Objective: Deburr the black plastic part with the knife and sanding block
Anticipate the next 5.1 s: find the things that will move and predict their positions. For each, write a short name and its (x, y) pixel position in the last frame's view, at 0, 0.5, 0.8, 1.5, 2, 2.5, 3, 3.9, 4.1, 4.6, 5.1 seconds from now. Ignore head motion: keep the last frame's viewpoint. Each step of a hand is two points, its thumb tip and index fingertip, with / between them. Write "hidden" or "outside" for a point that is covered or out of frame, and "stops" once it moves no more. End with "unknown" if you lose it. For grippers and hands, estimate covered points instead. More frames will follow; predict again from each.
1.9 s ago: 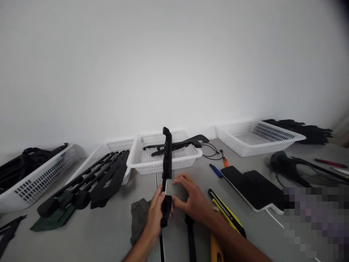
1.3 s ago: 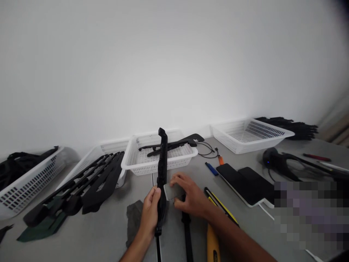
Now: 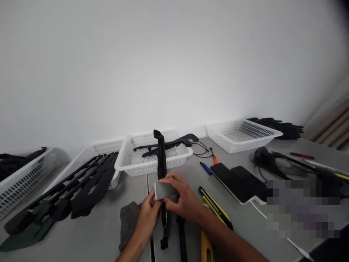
long black plastic part: (162, 180) (159, 186) (158, 185) (154, 185) (156, 185) (156, 185) (157, 182) (159, 179) (156, 181) (157, 170) (156, 169)
gray sanding block: (166, 191) (169, 186) (167, 192) (170, 188) (168, 190) (169, 189) (170, 187) (165, 189) (162, 198) (164, 186) (165, 189)
left hand: (165, 195)/(166, 194) (157, 191)/(162, 189) (156, 189)/(158, 195) (152, 187)/(156, 193) (153, 186)/(157, 187) (152, 187)/(156, 186) (156, 186)/(161, 187) (156, 188)/(161, 190) (153, 187)/(157, 192) (159, 190)/(160, 194) (155, 187)/(158, 198)
right hand: (168, 200)/(158, 184) (171, 196)/(162, 181) (170, 201)/(159, 185) (173, 197)/(164, 183) (170, 199)/(161, 184) (170, 197)/(161, 183) (173, 193)/(163, 180) (167, 198)/(159, 181) (163, 208)/(154, 190) (163, 195)/(158, 179) (166, 199)/(158, 183)

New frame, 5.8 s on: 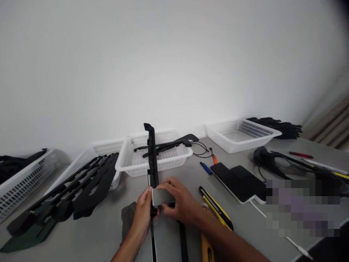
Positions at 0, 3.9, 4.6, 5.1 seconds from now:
long black plastic part: (153, 167) (153, 164) (154, 172) (155, 175)
gray sanding block: (164, 196) (170, 193) (166, 202) (167, 191)
left hand: (155, 187)/(157, 197) (165, 193)/(159, 197) (154, 190)/(156, 189) (159, 192)/(159, 196)

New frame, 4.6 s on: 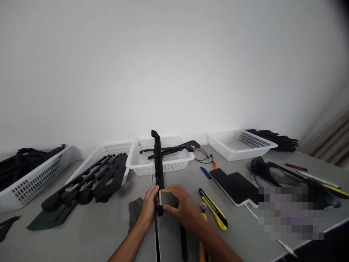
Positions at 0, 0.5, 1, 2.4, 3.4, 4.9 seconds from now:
long black plastic part: (159, 171) (161, 173) (164, 173) (165, 178) (165, 176) (161, 171)
gray sanding block: (169, 197) (171, 188) (173, 189) (175, 182) (175, 180) (183, 195)
left hand: (160, 186)/(160, 187) (164, 188)/(163, 193) (164, 187)/(164, 193) (165, 190)/(166, 188) (172, 190)/(170, 192) (159, 183)/(161, 182)
right hand: (167, 204)/(162, 192) (166, 192)/(166, 179) (167, 194)/(168, 181) (172, 189)/(168, 174) (174, 187)/(167, 173) (186, 198)/(182, 186)

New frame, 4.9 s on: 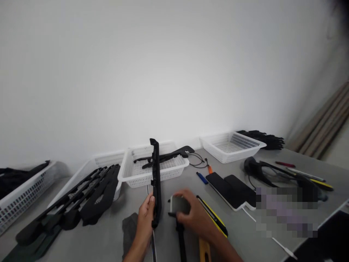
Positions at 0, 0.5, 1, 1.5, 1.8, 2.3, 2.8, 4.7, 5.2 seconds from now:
gray sanding block: (180, 205) (173, 214) (169, 204) (170, 204) stops
left hand: (154, 195)/(157, 193) (156, 196)/(157, 192) (157, 197)/(160, 209) (164, 199)/(164, 204) (163, 199)/(163, 207) (161, 199)/(160, 208) (163, 200)/(161, 208) stops
right hand: (184, 209)/(179, 196) (168, 198)/(170, 215) (165, 195)/(168, 199) (173, 187)/(173, 193) (182, 180)/(179, 188) (188, 176)/(183, 179) (204, 176)/(195, 176) unknown

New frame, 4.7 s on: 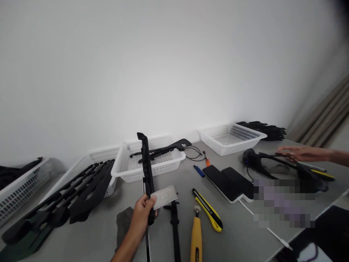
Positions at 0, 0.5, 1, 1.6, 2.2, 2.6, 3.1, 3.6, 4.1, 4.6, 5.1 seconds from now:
long black plastic part: (148, 177) (147, 176) (147, 176) (155, 178) (154, 177) (154, 178) (156, 178) (161, 182) (159, 187) (162, 186) (162, 187)
gray sanding block: (164, 196) (164, 197) (161, 201) (169, 196) (167, 205) (167, 205) (169, 199) (174, 193) (173, 196) (171, 193) (176, 190)
left hand: (157, 194)/(153, 204) (156, 194)/(154, 203) (157, 195)/(154, 201) (154, 194)/(161, 210) (154, 193)/(162, 196) (154, 194)/(161, 193) (155, 194)/(159, 202) (165, 201)/(169, 205) (160, 197)/(164, 194) (166, 202)/(169, 201) (168, 203)/(171, 203)

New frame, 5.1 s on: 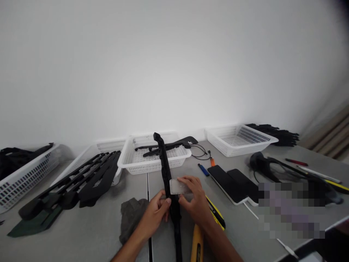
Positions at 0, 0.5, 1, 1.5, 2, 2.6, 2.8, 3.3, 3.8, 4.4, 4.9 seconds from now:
long black plastic part: (167, 182) (167, 181) (166, 181) (166, 179) (162, 175) (162, 169) (162, 166) (163, 165) (161, 165) stops
gray sanding block: (181, 186) (178, 188) (177, 192) (176, 191) (176, 196) (178, 190) (178, 190) (177, 192) (176, 192) (179, 188) (177, 190)
left hand: (172, 198)/(174, 198) (173, 198)/(173, 198) (170, 196)/(171, 198) (168, 195)/(171, 189) (163, 189)/(165, 183) (166, 194)/(167, 186) (165, 192)/(167, 184) (166, 193)/(167, 184) (167, 194)/(169, 184) (168, 195)/(168, 183) (168, 194)/(164, 180)
right hand: (182, 195)/(175, 180) (182, 196)/(175, 180) (181, 202)/(172, 186) (179, 201)/(171, 185) (179, 206)/(170, 190) (180, 199)/(173, 183) stops

